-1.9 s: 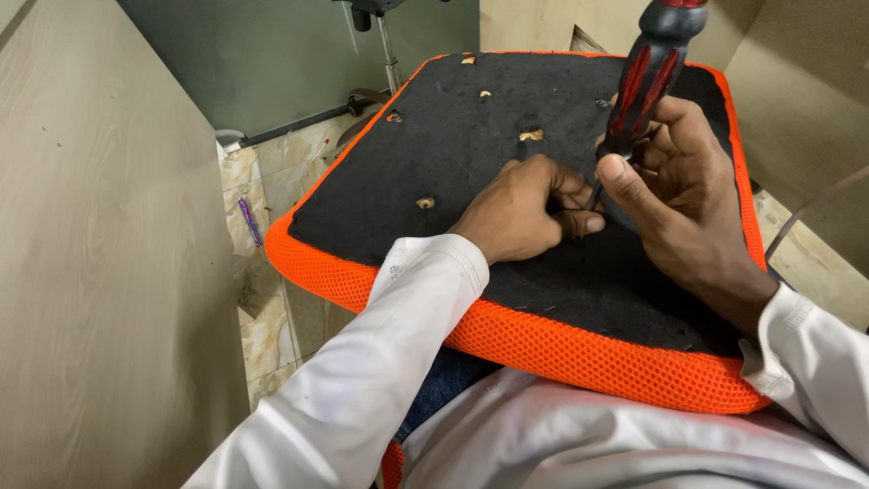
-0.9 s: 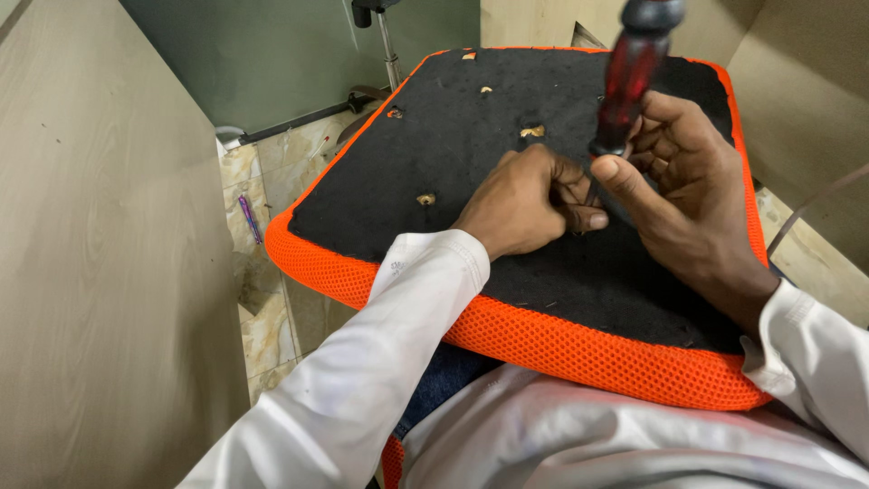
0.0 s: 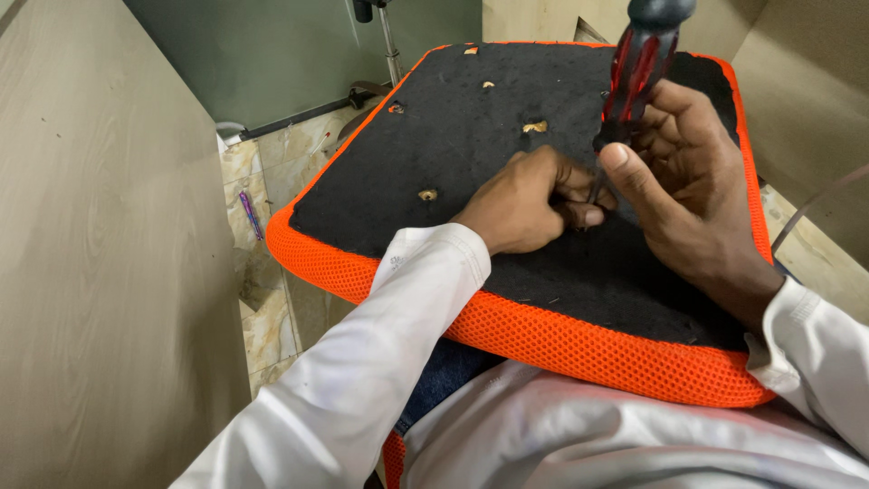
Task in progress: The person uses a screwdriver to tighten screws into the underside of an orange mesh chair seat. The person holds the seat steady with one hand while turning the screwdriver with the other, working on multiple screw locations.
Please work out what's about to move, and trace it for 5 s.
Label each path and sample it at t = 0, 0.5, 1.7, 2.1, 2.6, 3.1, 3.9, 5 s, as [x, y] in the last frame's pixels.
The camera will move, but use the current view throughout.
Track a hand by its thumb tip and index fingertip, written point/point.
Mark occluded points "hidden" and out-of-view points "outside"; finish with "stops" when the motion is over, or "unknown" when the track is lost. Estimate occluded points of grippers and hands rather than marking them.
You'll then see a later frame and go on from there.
red and black screwdriver: [633, 84] [650, 86] [634, 78] [660, 90] [631, 88] [622, 87] stops
left hand: [600, 214]/[599, 208] [607, 223]/[571, 218] [592, 210]/[592, 197] [609, 223]/[588, 202] [597, 223]/[575, 210] [598, 219]/[582, 204] [600, 207]/[602, 195] [608, 210]/[608, 195]
right hand: [615, 157]/[632, 92] [605, 161]/[627, 106] [614, 158]/[626, 90] [595, 176]/[607, 97] [592, 174]/[613, 97] [590, 168]/[601, 111] [622, 155]/[629, 93] [619, 151]/[629, 89]

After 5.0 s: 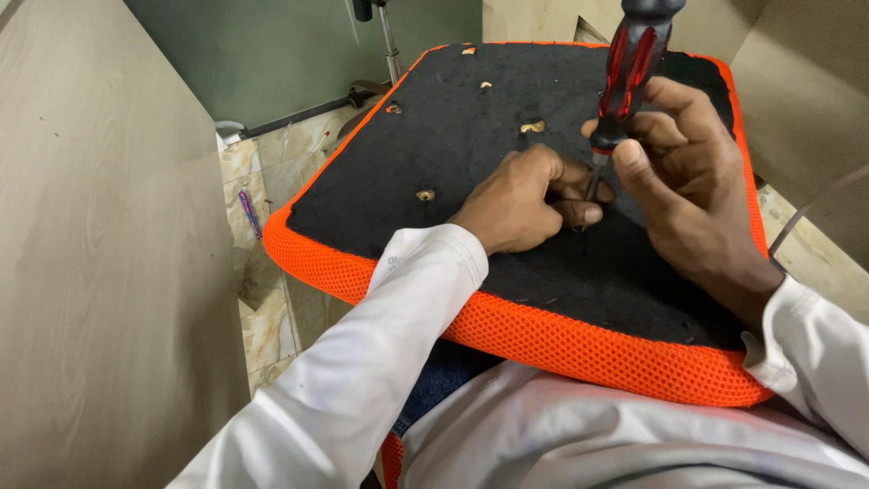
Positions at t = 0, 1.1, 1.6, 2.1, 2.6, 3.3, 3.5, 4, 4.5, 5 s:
red and black screwdriver: [626, 82] [641, 79] [645, 78] [653, 81] [643, 83] [614, 79] [600, 81] [614, 81] [623, 83] [626, 78]
left hand: [608, 211]/[608, 195] [601, 216]/[592, 203] [599, 214]/[594, 203] [606, 216]/[587, 200] [603, 221]/[575, 211] [600, 216]/[586, 212] [597, 216]/[575, 213] [601, 219]/[576, 211] [600, 219]/[565, 221] [607, 224]/[555, 217]
right hand: [620, 151]/[629, 88] [613, 143]/[638, 76] [631, 142]/[631, 84] [617, 135]/[626, 76] [611, 145]/[636, 69] [602, 151]/[613, 85] [609, 156]/[622, 90] [602, 152]/[622, 102] [592, 153]/[612, 91] [590, 154]/[620, 92]

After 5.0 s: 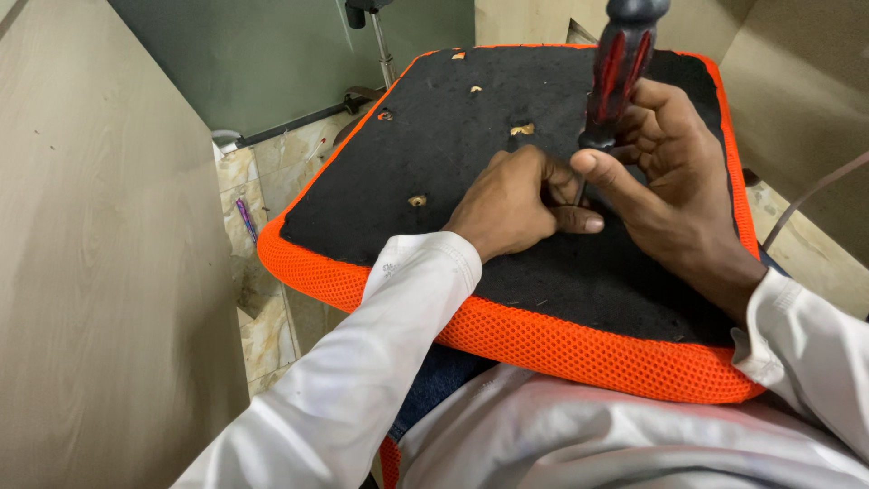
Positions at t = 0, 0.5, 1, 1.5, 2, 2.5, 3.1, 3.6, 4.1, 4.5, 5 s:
red and black screwdriver: [614, 84] [603, 81] [607, 81] [614, 85] [612, 85] [605, 82] [602, 84] [596, 85] [594, 84] [597, 85] [602, 83]
left hand: [598, 227]/[547, 220] [582, 214]/[580, 205] [591, 218]/[552, 218] [597, 222]/[554, 215] [589, 221]/[547, 220] [595, 223]/[552, 221] [603, 226]/[548, 216] [602, 227]/[552, 216] [602, 224]/[555, 215] [608, 223]/[558, 212] [597, 218]/[582, 197]
right hand: [580, 158]/[608, 98] [589, 156]/[597, 100] [596, 156]/[612, 102] [586, 154]/[602, 99] [585, 152]/[602, 89] [603, 150]/[614, 86] [595, 153]/[599, 93] [590, 153]/[592, 96] [590, 154]/[589, 100] [580, 168]/[596, 101] [605, 156]/[602, 101]

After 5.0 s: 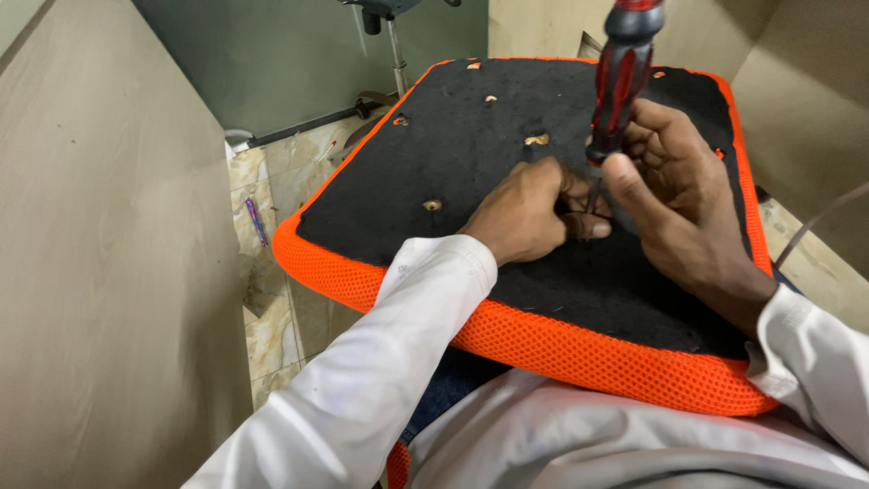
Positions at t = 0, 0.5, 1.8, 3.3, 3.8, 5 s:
red and black screwdriver: [616, 98] [602, 100] [626, 98] [624, 101] [620, 97] [636, 93]
left hand: [606, 230]/[591, 208] [597, 223]/[602, 219] [607, 225]/[600, 220] [596, 236]/[560, 224] [596, 231]/[592, 218] [603, 228]/[598, 210]
right hand: [618, 169]/[616, 115] [608, 158]/[618, 101] [603, 164]/[620, 102] [600, 169]/[612, 109] [604, 164]/[603, 115] [613, 159]/[625, 101]

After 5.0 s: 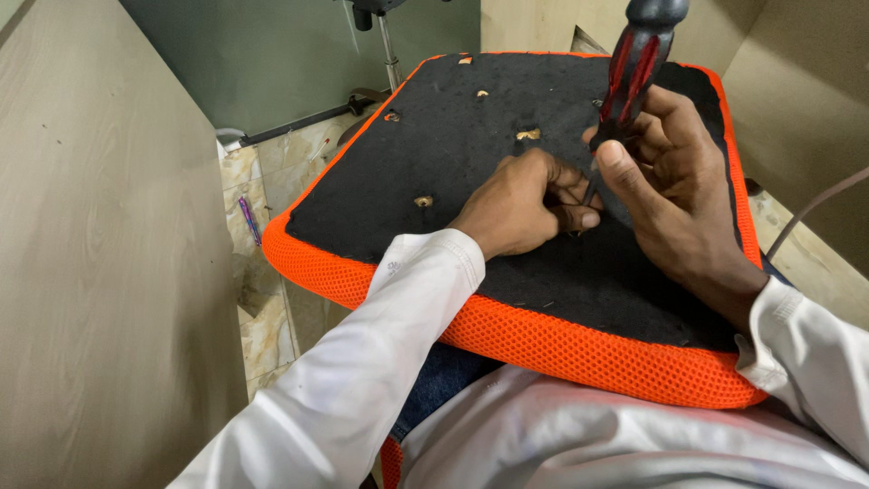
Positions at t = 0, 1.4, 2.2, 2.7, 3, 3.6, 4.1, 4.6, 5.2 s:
left hand: [597, 223]/[592, 205] [596, 228]/[571, 222] [589, 223]/[564, 222] [586, 221]/[565, 220] [585, 219]/[576, 217] [598, 228]/[570, 217] [586, 222]/[574, 221] [597, 228]/[570, 220] [598, 226]/[581, 217]
right hand: [606, 153]/[618, 94] [601, 155]/[614, 91] [601, 151]/[618, 80] [604, 156]/[610, 94] [596, 161]/[604, 109] [595, 166]/[604, 108] [597, 158]/[622, 86] [591, 161]/[627, 96] [597, 159]/[624, 105]

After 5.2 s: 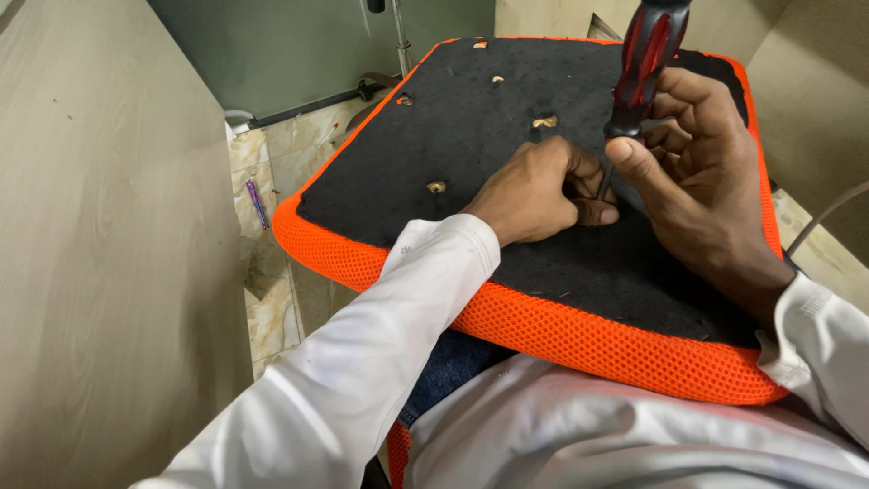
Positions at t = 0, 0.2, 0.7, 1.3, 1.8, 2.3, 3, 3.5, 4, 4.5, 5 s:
red and black screwdriver: [641, 76] [641, 76] [643, 74] [646, 71] [633, 77] [644, 75] [647, 73] [661, 70] [652, 72] [643, 71] [650, 70]
left hand: [612, 219]/[594, 210] [612, 218]/[592, 210] [610, 218]/[597, 208] [616, 216]/[589, 210] [613, 219]/[579, 210] [618, 218]/[584, 199] [606, 208]/[608, 196] [605, 203]/[616, 187] [593, 199]/[625, 187] [614, 203]/[616, 184] [593, 203]/[611, 191]
right hand: [614, 149]/[644, 94] [614, 149]/[645, 91] [616, 148]/[643, 92] [612, 146]/[644, 92] [638, 132]/[649, 83] [616, 140]/[646, 82] [615, 146]/[647, 91] [639, 136]/[649, 86] [643, 129]/[643, 78] [633, 132]/[637, 71] [617, 145]/[644, 76]

